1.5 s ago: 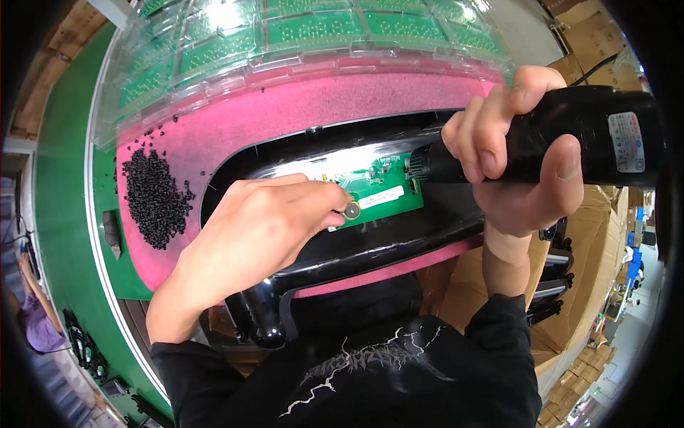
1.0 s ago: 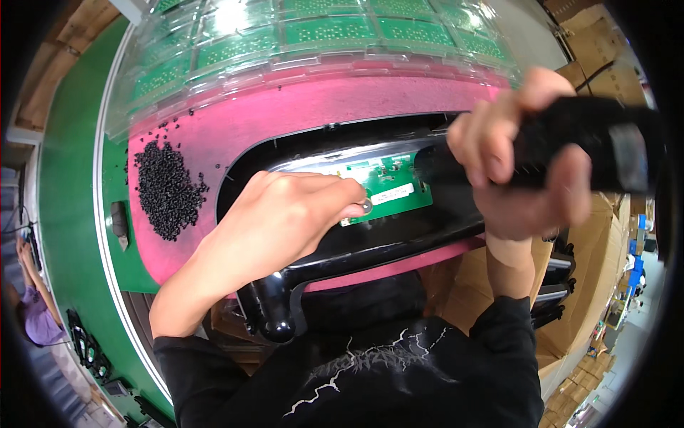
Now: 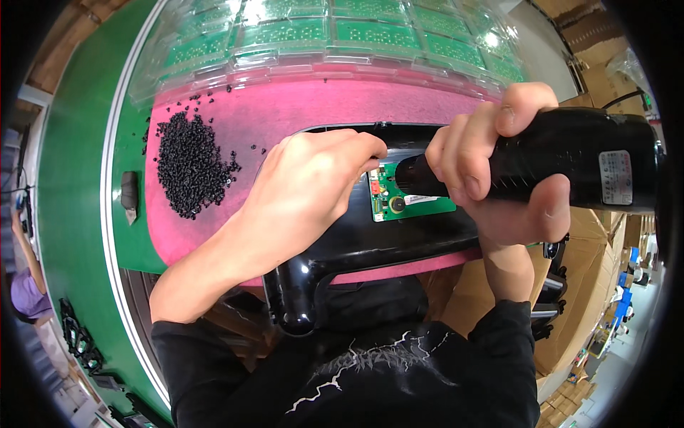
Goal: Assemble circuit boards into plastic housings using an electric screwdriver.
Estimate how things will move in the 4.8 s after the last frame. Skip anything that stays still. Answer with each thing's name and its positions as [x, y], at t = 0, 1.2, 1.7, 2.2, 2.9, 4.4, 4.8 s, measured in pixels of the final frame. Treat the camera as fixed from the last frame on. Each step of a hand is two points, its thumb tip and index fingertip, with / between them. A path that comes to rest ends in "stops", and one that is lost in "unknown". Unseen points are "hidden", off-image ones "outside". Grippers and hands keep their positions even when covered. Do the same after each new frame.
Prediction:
black electric screwdriver: [529, 160] [529, 175] [519, 149] [524, 156] [520, 218] [554, 234] [557, 214]
left hand: [368, 164]/[372, 151] [365, 180]/[369, 160] [349, 163]/[348, 151] [360, 187]/[349, 169] [374, 211]/[374, 195] [379, 237]/[394, 186] [356, 221]/[360, 161]
right hand: [584, 186]/[509, 102] [629, 245]/[576, 120] [551, 153]/[466, 90] [616, 175]/[532, 96] [620, 301]/[604, 183] [606, 332]/[600, 210] [609, 252]/[565, 172]

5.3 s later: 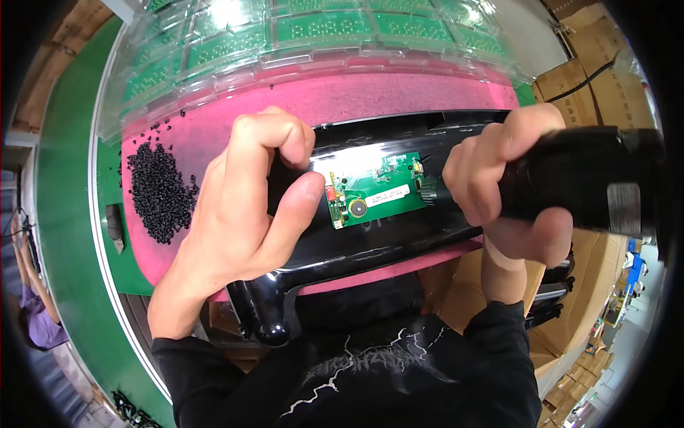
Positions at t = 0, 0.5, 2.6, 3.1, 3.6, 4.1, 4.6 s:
black electric screwdriver: [545, 180] [485, 80] [433, 55] stops
glossy black plastic housing: [379, 221] [376, 221] hidden hidden [70, 313] stops
green circuit board: [377, 190] [378, 209] hidden hidden hidden [75, 321] [75, 321]
glossy black plastic housing: hidden hidden [531, 248] [512, 247] [618, 173] [362, 155] [354, 156]
left hand: [307, 173]/[291, 146] [293, 173]/[284, 158] unknown
right hand: [570, 224]/[501, 120] [564, 103]/[546, 78] [578, 200]/[597, 209] [546, 243]/[564, 255] [636, 239]/[655, 211] outside outside

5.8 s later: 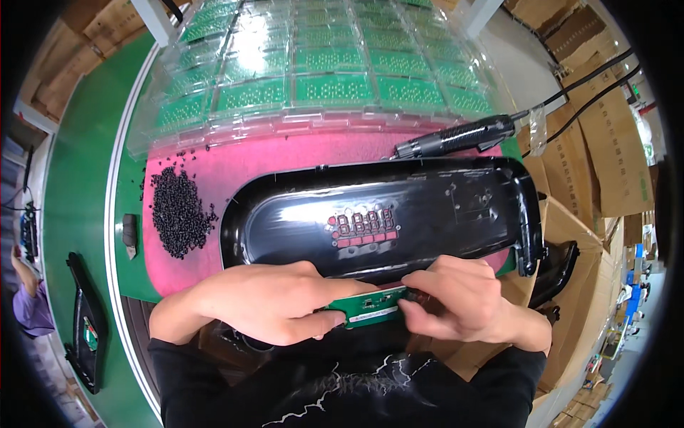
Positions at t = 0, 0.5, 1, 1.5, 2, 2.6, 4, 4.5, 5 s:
black electric screwdriver: [456, 138] [456, 138] [456, 138] [456, 138] [456, 138] [454, 109] [477, 187] [472, 158] [458, 142]
green circuit board: [369, 306] [369, 245] [356, 221] [352, 219] [342, 214] stops
left hand: [333, 321]/[373, 294] [318, 277]/[340, 217] [314, 261]/[320, 202] [313, 258]/[319, 200] [207, 214]/[202, 193] [212, 182]/[218, 169] [305, 205]/[304, 196] [297, 217]/[308, 207] [271, 223]/[309, 208]
right hand: [409, 298]/[410, 280] [416, 262]/[411, 219] [400, 249]/[392, 193] [398, 246]/[394, 190] [503, 132]/[504, 112] [485, 81]/[462, 59] [577, 241]/[494, 112] [497, 143]/[436, 108] [432, 129]/[402, 104]

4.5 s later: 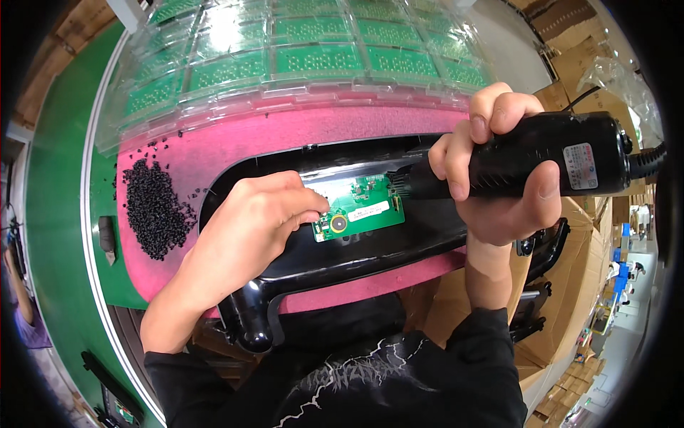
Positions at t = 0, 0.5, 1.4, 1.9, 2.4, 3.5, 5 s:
black electric screwdriver: [513, 158] [500, 140] [493, 212] [469, 169] [451, 151] [479, 215] [525, 223]
left hand: [310, 218]/[323, 205] [278, 227]/[320, 205] [332, 217]/[335, 192] [279, 204]/[290, 188] [292, 197]/[287, 187] [309, 198]/[314, 186] [321, 224]/[331, 180]
right hand: [570, 175]/[494, 111] [520, 154]/[457, 100] [605, 324]/[592, 181] [543, 219]/[419, 99] [471, 161]/[387, 93] [538, 334]/[472, 197] [577, 322]/[540, 199]

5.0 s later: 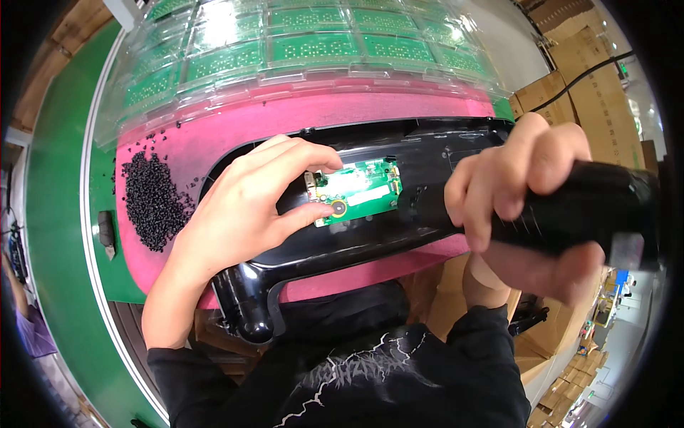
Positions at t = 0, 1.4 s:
black electric screwdriver: [534, 203] [495, 223]
left hand: [323, 212]/[332, 166] [318, 228]/[325, 218]
right hand: [597, 300]/[546, 166] [620, 280]/[598, 198]

